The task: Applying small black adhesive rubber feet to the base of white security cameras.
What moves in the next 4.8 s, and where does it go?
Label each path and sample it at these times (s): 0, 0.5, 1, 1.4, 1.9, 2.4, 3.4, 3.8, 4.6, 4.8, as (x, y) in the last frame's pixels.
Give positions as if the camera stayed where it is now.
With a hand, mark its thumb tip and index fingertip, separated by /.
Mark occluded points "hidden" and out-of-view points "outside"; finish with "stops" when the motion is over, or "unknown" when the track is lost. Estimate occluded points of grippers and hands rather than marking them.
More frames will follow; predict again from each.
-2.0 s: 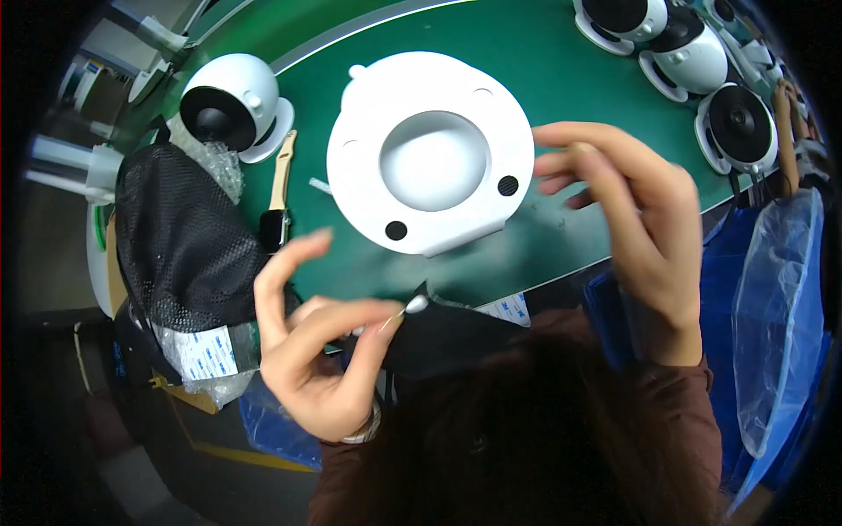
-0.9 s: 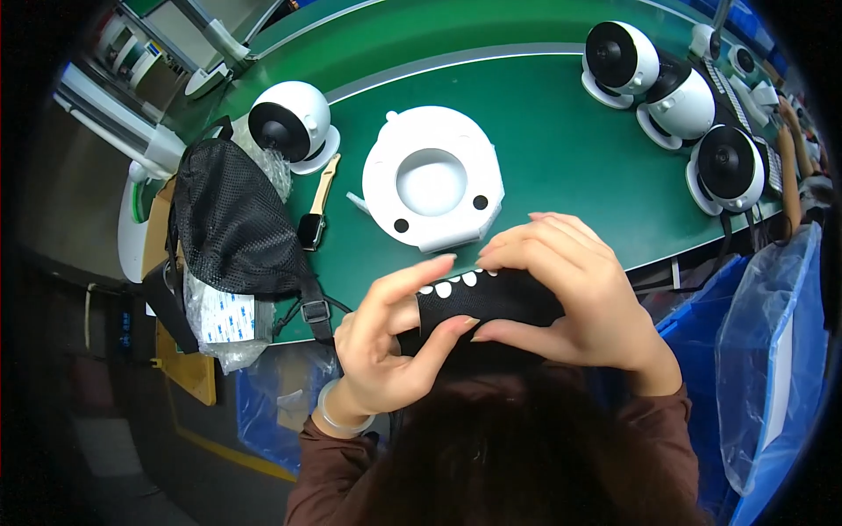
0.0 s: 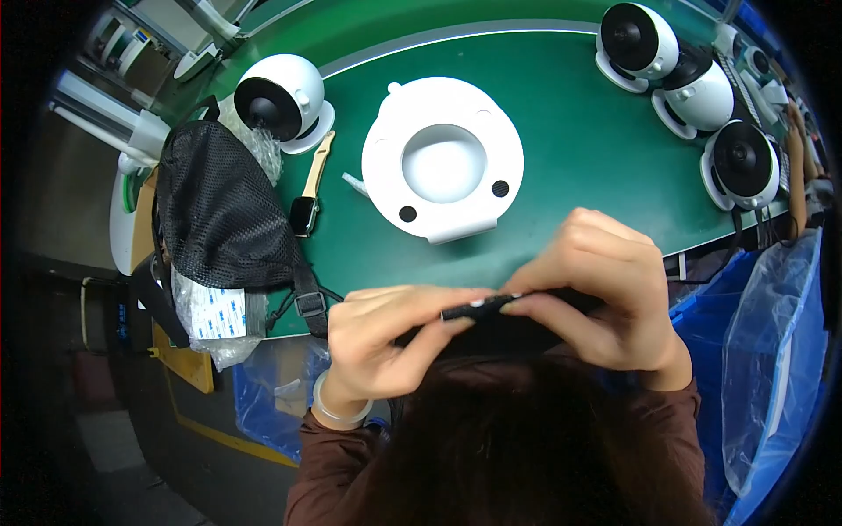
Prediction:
black sheet of adhesive rubber feet: (484, 326) (477, 328) (476, 322) (484, 284) (508, 283) (501, 282) (500, 283) (500, 284) (475, 292) (454, 328)
white security camera: (442, 158) (442, 158) (442, 158) (442, 158) (457, 155) (450, 155) (445, 157) (446, 157) (459, 149) (459, 149)
small black rubber foot: hidden hidden hidden hidden (502, 121) (485, 119) (490, 122) (491, 122) (507, 118) (507, 118)
left hand: (456, 309)/(469, 288) (446, 301)/(461, 274) (447, 294)/(463, 267) (401, 272)/(415, 256) (443, 267)/(449, 246) (437, 265)/(445, 246) (436, 270)/(443, 246) (437, 269)/(443, 248) (398, 291)/(411, 276) (430, 314)/(429, 301)
right hand: (526, 305)/(527, 282) (498, 297)/(488, 276) (493, 284)/(498, 269) (502, 346)/(471, 344) (509, 116)/(524, 117) (488, 118)/(506, 118) (491, 115)/(510, 116) (491, 121)/(513, 121) (518, 237)/(509, 185) (481, 314)/(476, 288)

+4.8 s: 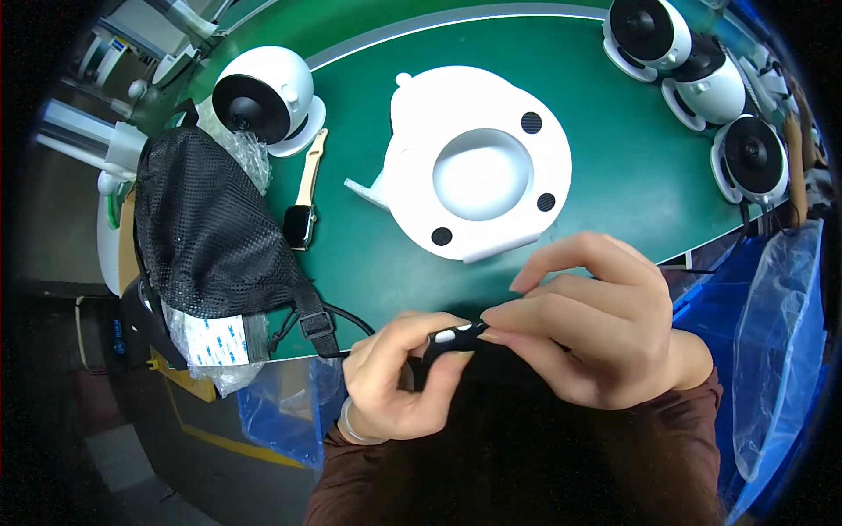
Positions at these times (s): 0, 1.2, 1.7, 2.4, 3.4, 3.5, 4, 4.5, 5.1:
black sheet of adhesive rubber feet: (484, 352) (518, 318) (518, 302) (516, 305) (543, 300) (537, 303) (485, 312) (495, 318) (477, 259)
white security camera: (476, 162) (476, 160) (486, 154) (487, 156) (497, 161) (502, 155) outside outside outside
small black rubber foot: hidden (501, 194) (446, 175) (443, 179) (462, 181) (452, 161) hidden hidden hidden
left hand: (454, 335)/(454, 323) (459, 282)/(469, 264) (479, 269)/(481, 248) (478, 268)/(478, 251) (478, 267)/(484, 249) (464, 274)/(468, 259) (416, 290)/(425, 281) (417, 295)/(433, 285) (356, 247)/(359, 224)
right hand: (512, 336)/(511, 313) (547, 184)/(547, 173) (470, 160)/(473, 151) (460, 164)/(470, 154) (456, 177)/(482, 154) (454, 143)/(462, 116) outside (477, 5)/(453, 3) (558, 458)/(526, 442)

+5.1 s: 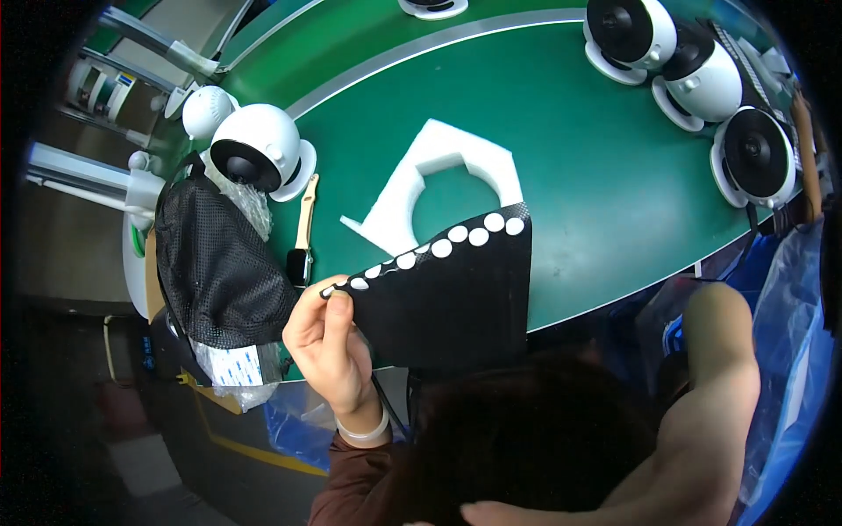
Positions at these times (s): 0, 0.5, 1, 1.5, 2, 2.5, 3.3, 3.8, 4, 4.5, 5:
black sheet of adhesive rubber feet: (447, 300) (457, 342) (460, 331) (461, 330) (447, 344) (452, 333) (432, 319) (406, 312) (416, 303) (441, 312) (448, 324)
white security camera: (209, 113) (209, 113) (209, 113) (209, 113) (209, 113) (209, 113) (209, 113) (209, 113) (209, 113) outside outside
left hand: (338, 296)/(340, 275) (405, 335)/(384, 299) (407, 310)/(394, 299) (420, 317)/(399, 312) (420, 327)/(411, 306) (428, 306)/(421, 295) (403, 308)/(392, 290) (376, 299)/(368, 288) (369, 311)/(358, 304) (399, 329)/(390, 313) (405, 322)/(395, 308)
right hand: (455, 492)/(399, 476) (504, 309)/(501, 287) (507, 300)/(519, 274) (508, 325)/(506, 270) (498, 311)/(494, 287) (486, 299)/(478, 278) (475, 284)/(469, 266) (439, 269)/(434, 249) (413, 128)/(397, 109) (386, 42)/(393, 21) outside

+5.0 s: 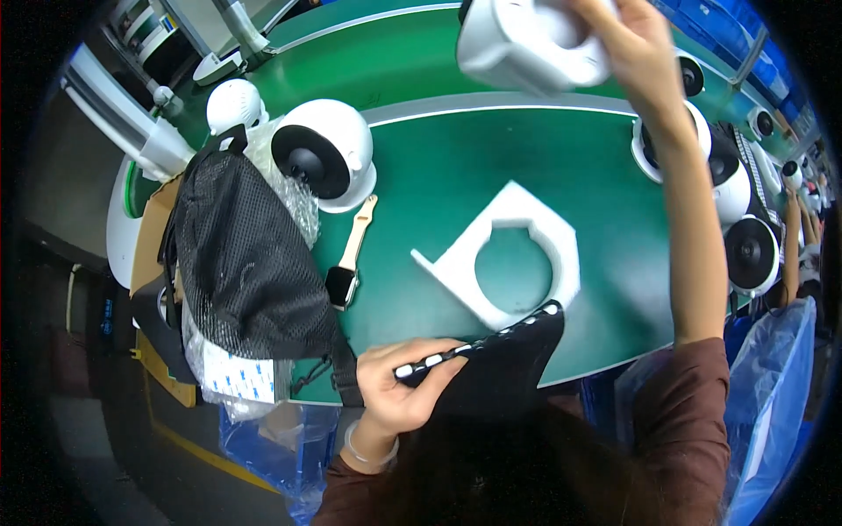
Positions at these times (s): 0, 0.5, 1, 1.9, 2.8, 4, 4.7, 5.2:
black sheet of adhesive rubber feet: (497, 366) (524, 396) (530, 410) (530, 370) (530, 376) (513, 381) (537, 364) (525, 372)
white security camera: (530, 39) (537, 253) (550, 264) (548, 255) (550, 256) (550, 256) (544, 257) (542, 256)
left hand: (453, 360)/(449, 346) (487, 389)/(486, 378) (498, 393)/(502, 381) (508, 346)/(516, 329) (483, 370)/(492, 354) (485, 358)/(491, 340) (509, 343)/(521, 323) (489, 361)/(496, 345)
right hand: (563, 3)/(558, 6) (545, 248)/(565, 208) (551, 385)/(558, 382) (542, 301)/(545, 294) (593, 321)/(594, 311) (597, 359)/(602, 356) (593, 289)/(597, 284) (607, 305)/(616, 277)

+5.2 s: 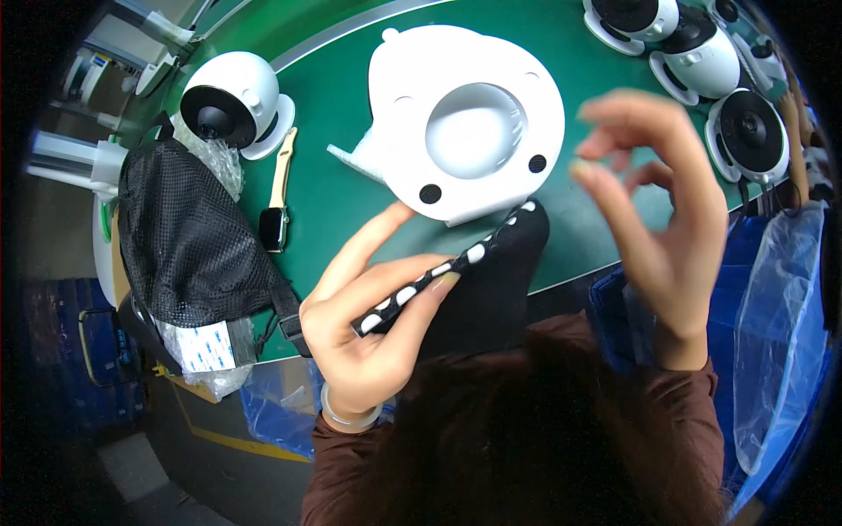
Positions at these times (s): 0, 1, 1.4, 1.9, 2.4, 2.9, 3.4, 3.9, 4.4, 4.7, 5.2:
black sheet of adhesive rubber feet: (484, 287) (477, 312) (487, 286) (491, 276) (492, 278) (475, 298) (475, 298) (468, 287) (452, 296) (450, 296) (475, 278)
small black rubber foot: hidden hidden (557, 104) (530, 95) (531, 97) (525, 90) stops
left hand: (436, 278)/(434, 254) (432, 301)/(432, 282) (437, 277)/(436, 250) (442, 260)/(445, 232) (444, 264)/(448, 235) (416, 313)/(419, 281) (428, 303)/(426, 278) (410, 289)/(407, 259) (405, 297)/(406, 270) (401, 289)/(397, 256) (426, 275)/(432, 249)
right hand: (578, 179)/(580, 136) (529, 276)/(533, 275) (581, 108)/(580, 96) (550, 88)/(548, 82) (546, 85)/(555, 86) (544, 251)/(540, 228) (547, 254)/(554, 242) (556, 186)/(566, 161) (540, 247)/(537, 228) (541, 245)/(542, 238) (468, 98)/(475, 84)

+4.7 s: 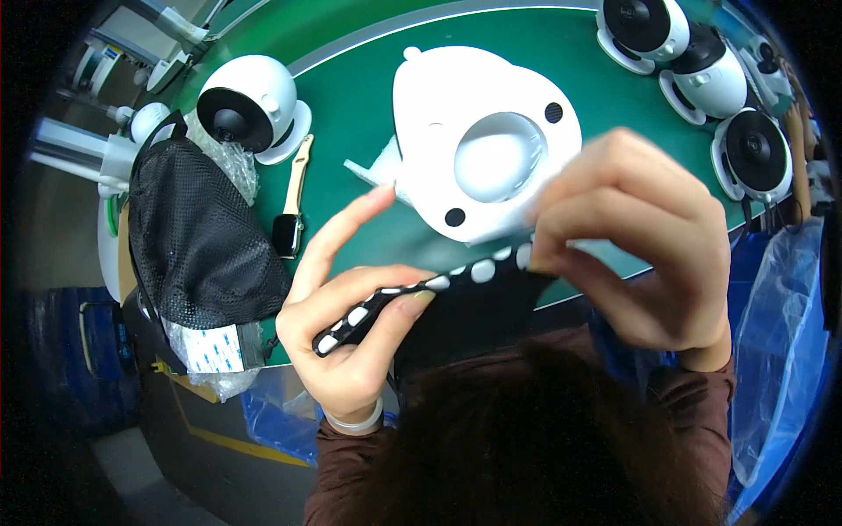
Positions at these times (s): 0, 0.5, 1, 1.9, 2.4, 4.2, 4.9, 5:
black sheet of adhesive rubber feet: (467, 309) (489, 292) (489, 295) (493, 291) (485, 287) (449, 332) (456, 313) (459, 303)
white security camera: (484, 142) (475, 141) (476, 137) (480, 142) (475, 136) outside stops
white security camera: (151, 122) (151, 122) (151, 122) (151, 122) (151, 122) (268, 26) (433, 123) (448, 122)
small black rubber foot: hidden (463, 132) (452, 145) (453, 148) (453, 148) hidden hidden hidden
left hand: (418, 300)/(417, 269) (441, 287)/(450, 263) (458, 281)/(462, 263) (444, 291)/(449, 258) (426, 284)/(432, 247) (418, 336)/(417, 325) (422, 312)/(425, 289) (423, 303)/(424, 277)
right hand: (555, 263)/(557, 257) (495, 122)/(502, 108) (482, 128)/(485, 122) (465, 143)/(464, 107) (446, 140)/(465, 115) (274, 73)/(275, 48) (377, 145)/(425, 88) (390, 137)/(429, 83)

